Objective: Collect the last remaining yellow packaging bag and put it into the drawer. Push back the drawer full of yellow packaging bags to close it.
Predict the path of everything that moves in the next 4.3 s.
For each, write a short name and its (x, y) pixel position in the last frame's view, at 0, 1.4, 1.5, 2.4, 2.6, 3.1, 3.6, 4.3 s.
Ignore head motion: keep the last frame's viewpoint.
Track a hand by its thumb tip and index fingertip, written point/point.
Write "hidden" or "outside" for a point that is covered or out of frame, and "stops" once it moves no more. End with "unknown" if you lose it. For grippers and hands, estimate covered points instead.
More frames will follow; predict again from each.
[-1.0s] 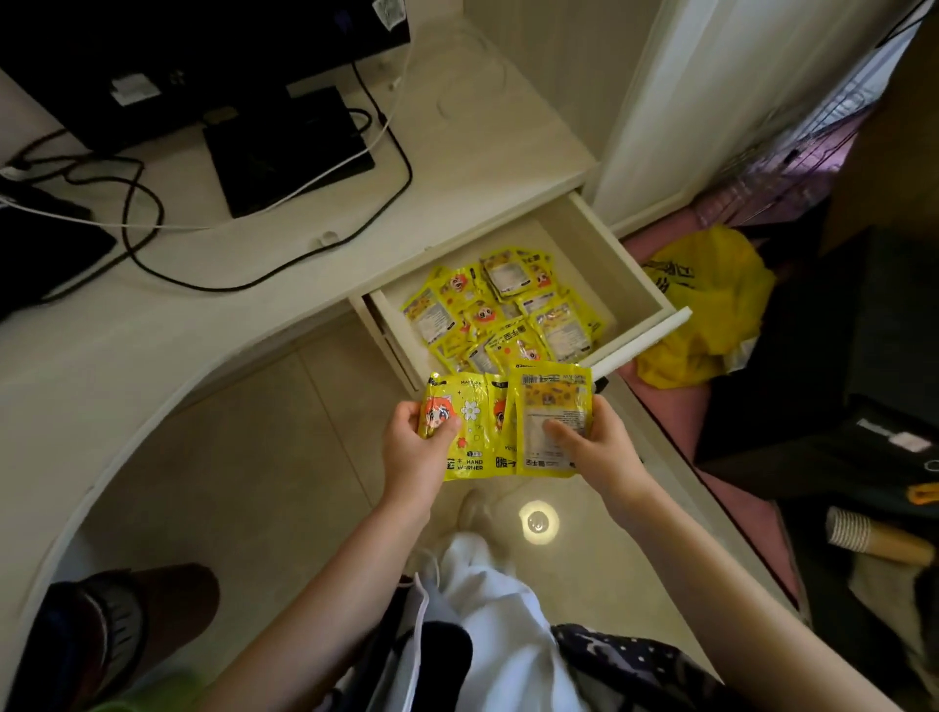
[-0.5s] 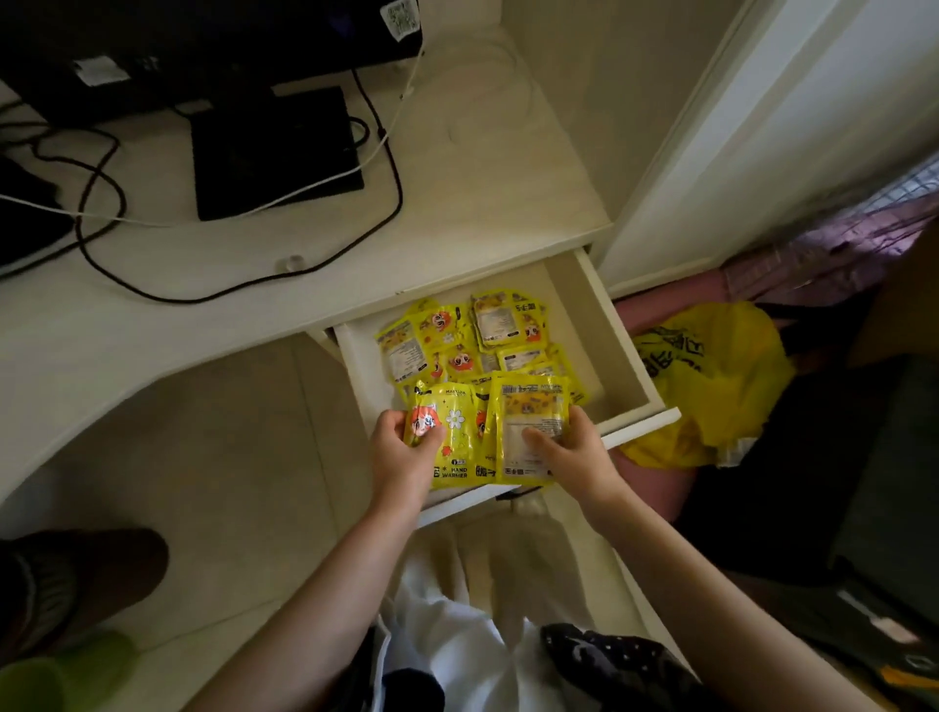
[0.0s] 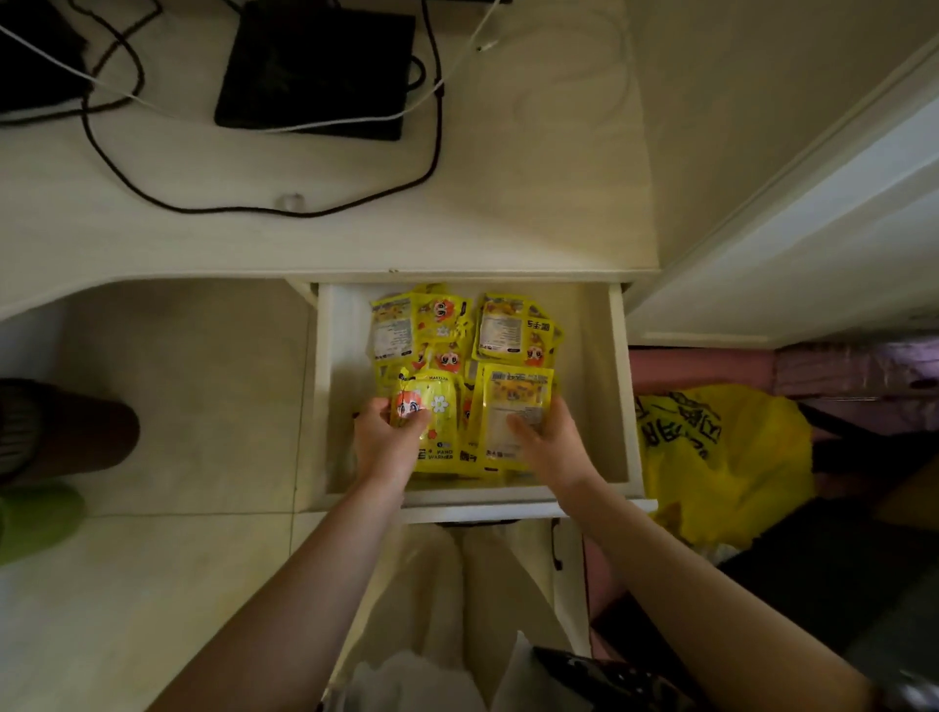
bunch of yellow snack packets: (472, 421) (447, 425) (447, 425) (447, 425) (447, 425) (447, 425) (447, 425) hidden
white desk drawer with black handle: (474, 389) (474, 389) (474, 389) (471, 390) (470, 375) (468, 336) (469, 313) (468, 298)
left hand: (430, 407)/(398, 399) (361, 494)/(373, 488) (368, 514)/(377, 513) (376, 504)/(380, 501) (374, 476)/(378, 476) (377, 377)/(378, 380) (382, 311)/(385, 319) (385, 301)/(362, 290)
right hand: (505, 417)/(518, 395) (577, 471)/(568, 463) (585, 486)/(574, 483) (609, 502)/(610, 493) (604, 478)/(607, 473) (593, 381)/(600, 386) (576, 323)/(581, 323) (569, 294)/(577, 287)

